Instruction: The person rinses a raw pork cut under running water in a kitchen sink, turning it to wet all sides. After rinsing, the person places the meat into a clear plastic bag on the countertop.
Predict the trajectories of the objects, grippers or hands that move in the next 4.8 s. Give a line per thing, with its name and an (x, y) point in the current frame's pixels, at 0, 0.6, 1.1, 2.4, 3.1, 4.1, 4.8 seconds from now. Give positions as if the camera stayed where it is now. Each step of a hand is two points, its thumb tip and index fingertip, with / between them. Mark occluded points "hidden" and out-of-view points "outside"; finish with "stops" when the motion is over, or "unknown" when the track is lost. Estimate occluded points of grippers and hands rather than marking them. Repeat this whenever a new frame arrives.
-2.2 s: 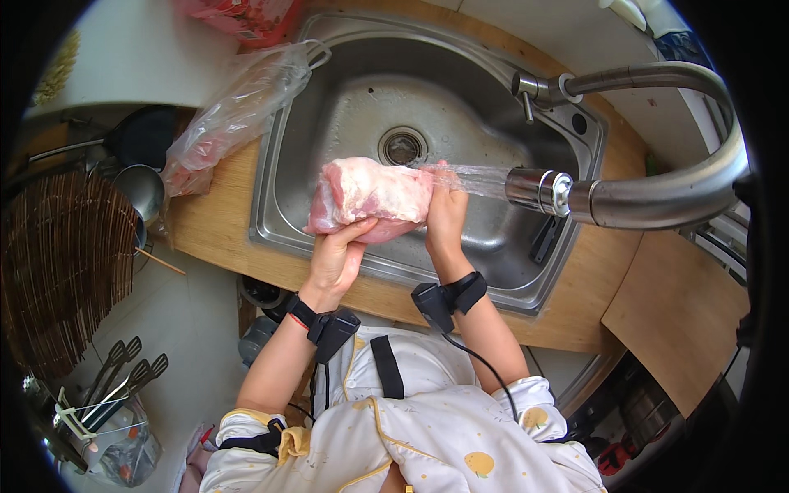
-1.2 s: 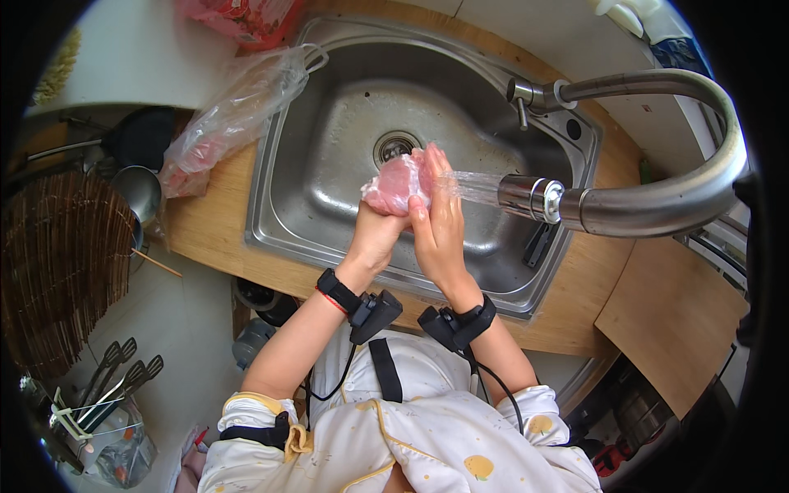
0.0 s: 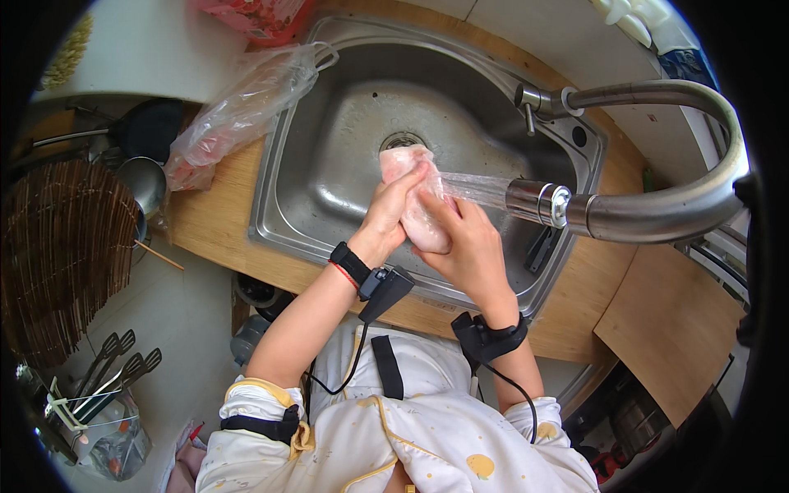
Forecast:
raw pork cut: (417, 197) (440, 196) (416, 183) (416, 186) (427, 192) (431, 191) (458, 209)
left hand: (421, 160)/(428, 160) (431, 162)/(441, 166) (422, 167)/(433, 174) (384, 158)/(420, 160) (431, 189)/(437, 184) (405, 164)/(424, 166) (438, 164)/(449, 175)
right hand: (433, 240)/(432, 194) (474, 202)/(467, 192) (434, 187)/(452, 164) (417, 220)/(432, 186) (444, 208)/(447, 173) (437, 218)/(459, 193) (471, 220)/(479, 206)

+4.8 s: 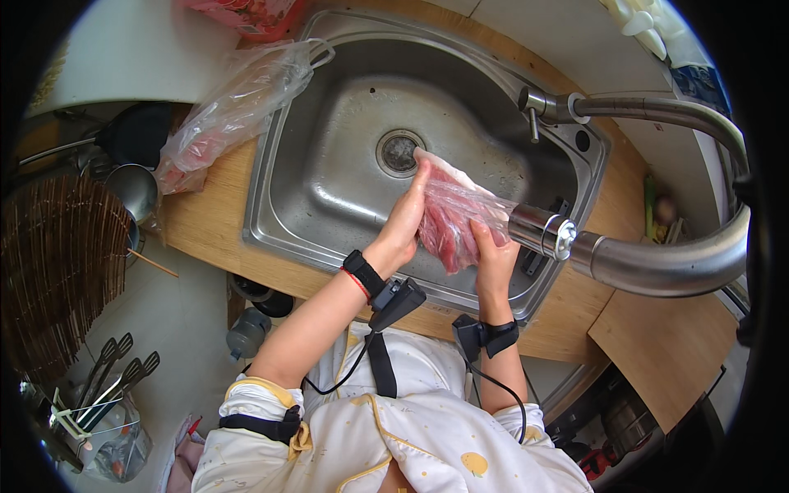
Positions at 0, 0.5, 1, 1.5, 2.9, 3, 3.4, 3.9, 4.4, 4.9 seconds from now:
raw pork cut: (456, 213) (460, 212) (427, 185) (420, 197) (427, 193) (426, 193) (433, 166) (443, 199) (434, 194) (426, 199)
left hand: (438, 168)/(448, 177) (455, 221)/(454, 219) (430, 187)/(431, 184) (427, 194)/(430, 198) (437, 197)/(440, 203) (439, 198)/(442, 205) (441, 207)/(430, 192) (435, 228)/(421, 179) (421, 221)/(405, 187) (397, 201)/(396, 181)
right hand: (469, 225)/(478, 210) (480, 222)/(480, 206) (462, 208)/(465, 190) (441, 187)/(439, 165) (446, 168)/(430, 170) (443, 174)/(431, 177) (420, 195)/(457, 159) (461, 182)/(449, 171) (478, 183)/(456, 165) (470, 174)/(460, 157)

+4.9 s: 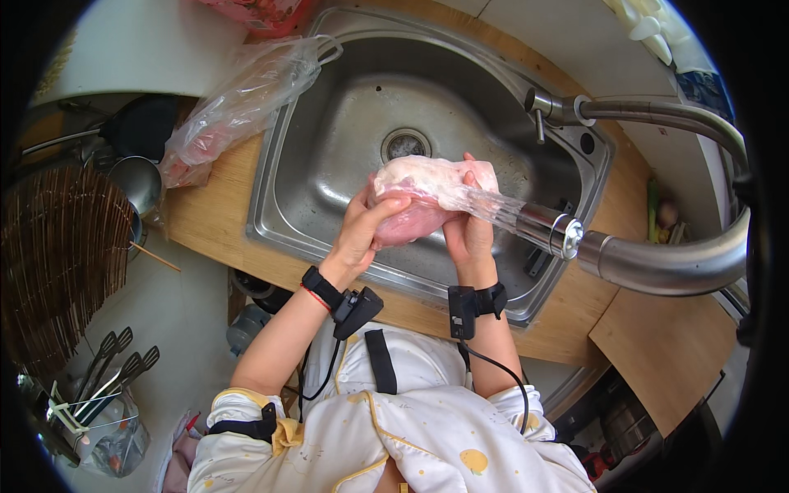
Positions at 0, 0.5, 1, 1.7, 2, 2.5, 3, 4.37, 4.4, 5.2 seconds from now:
raw pork cut: (432, 197) (422, 189) (420, 183) (447, 197) (450, 206) (475, 232) (423, 222) (480, 363) (483, 382) outside
left hand: (403, 199)/(402, 179) (398, 190)/(392, 170) (425, 190)/(417, 164) (451, 215)/(444, 183) (449, 226)/(443, 189) (470, 237)/(467, 201) (425, 216)/(425, 199) (483, 371)/(502, 338) (484, 393)/(504, 363) outside
right hand: (475, 173)/(465, 156) (477, 183)/(462, 169) (463, 201)/(472, 179) (572, 152)/(554, 135) (514, 214)/(500, 173) (491, 250)/(480, 221) (441, 233)/(441, 226) (471, 381)/(476, 349) (473, 402)/(478, 369) (309, 442)/(314, 434)

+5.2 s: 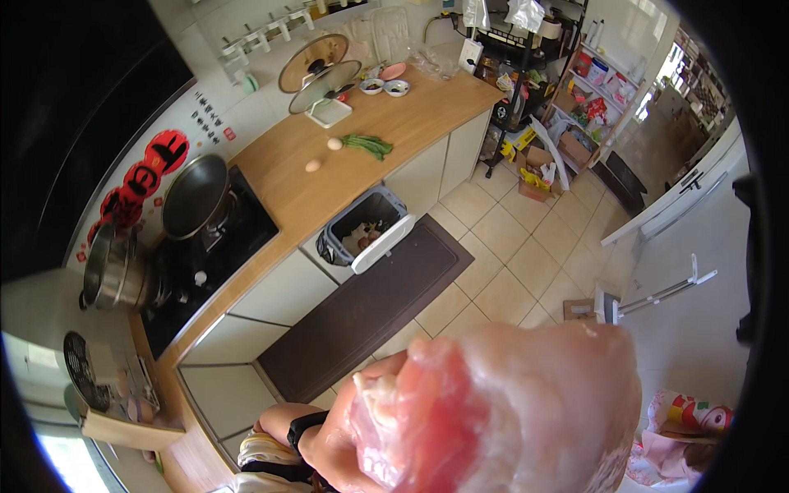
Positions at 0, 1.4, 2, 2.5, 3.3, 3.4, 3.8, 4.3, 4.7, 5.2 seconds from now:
raw pork cut: (493, 407) (427, 113) (426, 92) (451, 93) (451, 114) (447, 117) (433, 118) (429, 142) (435, 159) (417, 206)
clear plastic bag: hidden (478, 2) (480, 2) (472, 93) (476, 116) (477, 122) (477, 114) (460, 111) (444, 124) (443, 127)
left hand: outside/(484, 360) (425, 106)/(410, 113) (427, 88)/(408, 93) (455, 88)/(438, 94) (460, 108)/(443, 117) (454, 110)/(438, 119) (438, 111)/(421, 119) (433, 137)/(417, 145) (441, 154)/(424, 164) (418, 202)/(399, 214)
right hand: (540, 370)/(529, 367) (487, 22)/(489, 16) (479, 9)/(489, 15) (463, 101)/(466, 102) (455, 88)/(457, 87) (460, 95)/(462, 94) (448, 87)/(450, 88) (456, 80)/(453, 78) (434, 122)/(432, 119) (436, 126)/(432, 120)

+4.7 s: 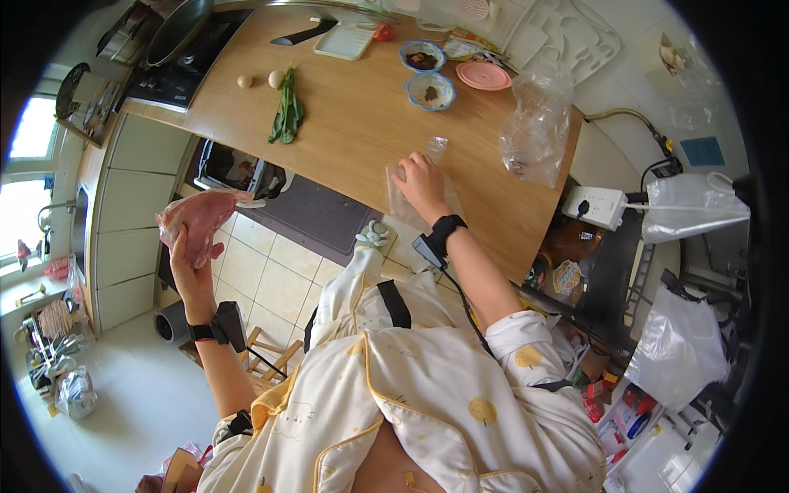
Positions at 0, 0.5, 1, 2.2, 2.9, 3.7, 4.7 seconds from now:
raw pork cut: (200, 222) (186, 221) (191, 190) (232, 179) (234, 194) (294, 171) (356, 180)
clear plastic bag: (422, 191) (427, 190) (423, 173) (460, 197) (473, 191) (487, 209) (472, 198)
left hand: (184, 230)/(185, 214) (173, 224)/(170, 211) (179, 196)/(180, 181) (213, 182)/(218, 167) (213, 198)/(220, 183) (276, 178)/(272, 145) (335, 202)/(333, 142)
right hand: (398, 176)/(405, 170) (409, 180)/(416, 170) (448, 132)/(449, 118) (511, 217)/(511, 203) (521, 216)/(509, 218) (530, 227)/(522, 223) (519, 201)/(510, 204)

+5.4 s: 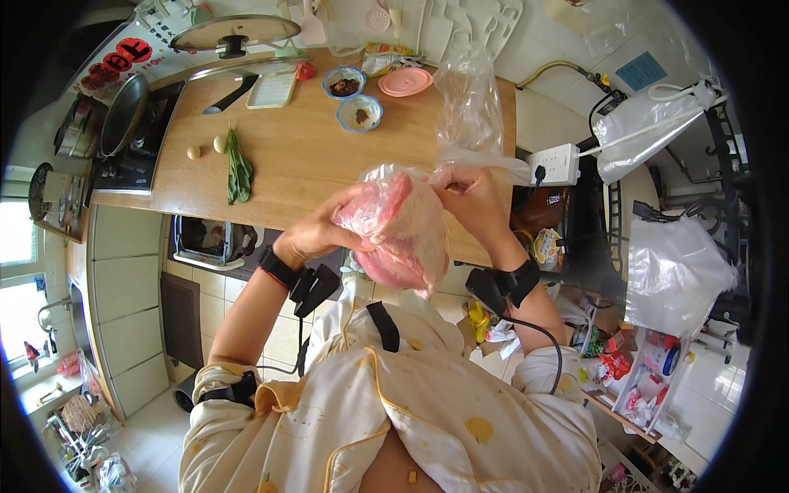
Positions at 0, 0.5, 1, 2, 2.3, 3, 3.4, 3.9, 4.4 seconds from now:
raw pork cut: (397, 230) (395, 238) (383, 232) (385, 253) (386, 255) (354, 265) (375, 229) (410, 221) (460, 231)
clear plastic bag: (446, 170) (417, 174) (446, 173) (429, 190) (408, 186) (417, 173) (426, 162) (396, 185) (391, 192)
left hand: (366, 251)/(384, 193) (358, 255)/(382, 206) (347, 256)/(370, 200) (354, 267)/(378, 213) (358, 267)/(380, 218) (317, 266)/(333, 200) (356, 236)/(372, 201) (393, 229)/(400, 210) (377, 200)/(357, 194)
right hand: (421, 189)/(428, 196) (413, 212)/(407, 200) (415, 201)/(412, 194) (416, 209)/(419, 201) (420, 218)/(418, 211) (498, 153)/(491, 152) (473, 174)/(499, 163) (399, 253)/(403, 224) (450, 266)/(457, 220)

